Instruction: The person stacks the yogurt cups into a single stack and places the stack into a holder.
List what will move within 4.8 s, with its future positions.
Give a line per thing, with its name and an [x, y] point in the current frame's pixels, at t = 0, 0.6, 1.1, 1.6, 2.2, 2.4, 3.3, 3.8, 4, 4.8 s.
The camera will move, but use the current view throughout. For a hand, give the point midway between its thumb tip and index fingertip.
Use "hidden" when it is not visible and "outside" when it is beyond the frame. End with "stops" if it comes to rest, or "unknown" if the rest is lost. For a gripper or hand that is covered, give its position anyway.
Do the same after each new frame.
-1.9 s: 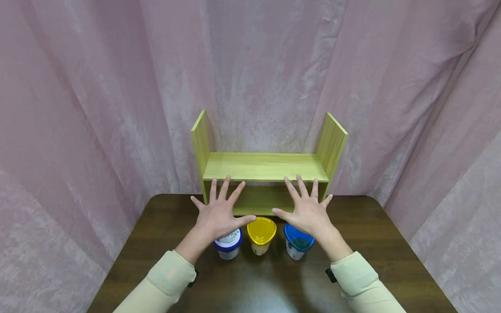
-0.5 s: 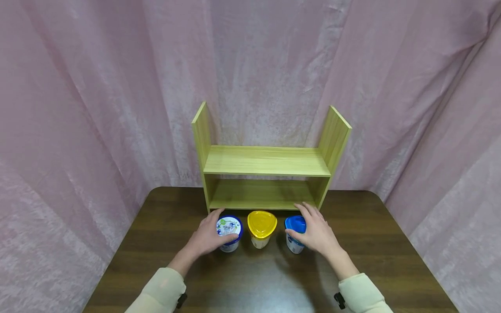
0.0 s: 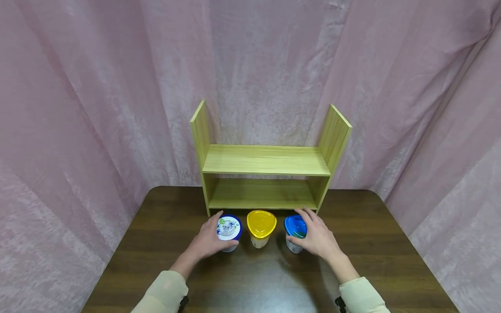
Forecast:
yogurt cup with blue triangular lid: [295, 233] [295, 233] [296, 234] [296, 233] [298, 212] [296, 206] [250, 198] [235, 202] [230, 205] [224, 216]
right hand: [288, 222] [289, 225] [289, 226] [290, 224] [293, 202] [290, 195] [243, 189] [228, 194] [222, 196] [215, 207]

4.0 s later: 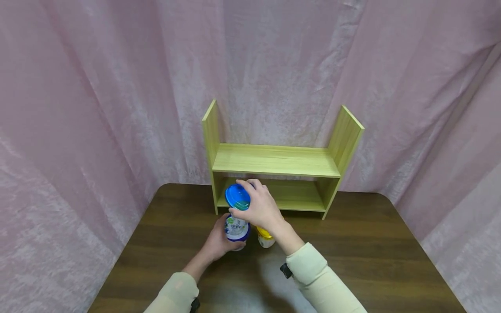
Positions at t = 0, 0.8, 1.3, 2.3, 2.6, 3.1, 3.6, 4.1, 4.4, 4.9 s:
yogurt cup with blue triangular lid: [238, 203] [232, 214] stops
yogurt cup with yellow triangular lid: [265, 236] [265, 236] [265, 236] [265, 226] [265, 226] [266, 226] [271, 218] [276, 200] [275, 195] [275, 191]
right hand: [231, 195] [224, 205] [243, 191] [257, 220] [258, 222] [259, 222] [265, 213] [271, 193] [271, 188] [270, 182]

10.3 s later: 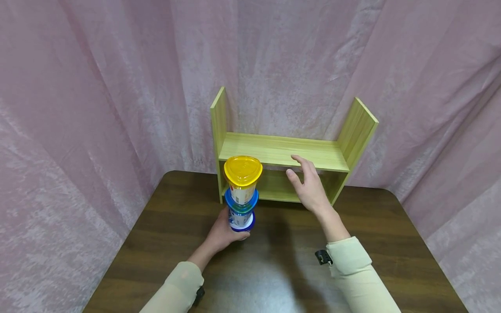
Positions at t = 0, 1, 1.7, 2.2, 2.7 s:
right hand: [287, 163] [319, 163] [338, 167] [350, 163] [344, 159]

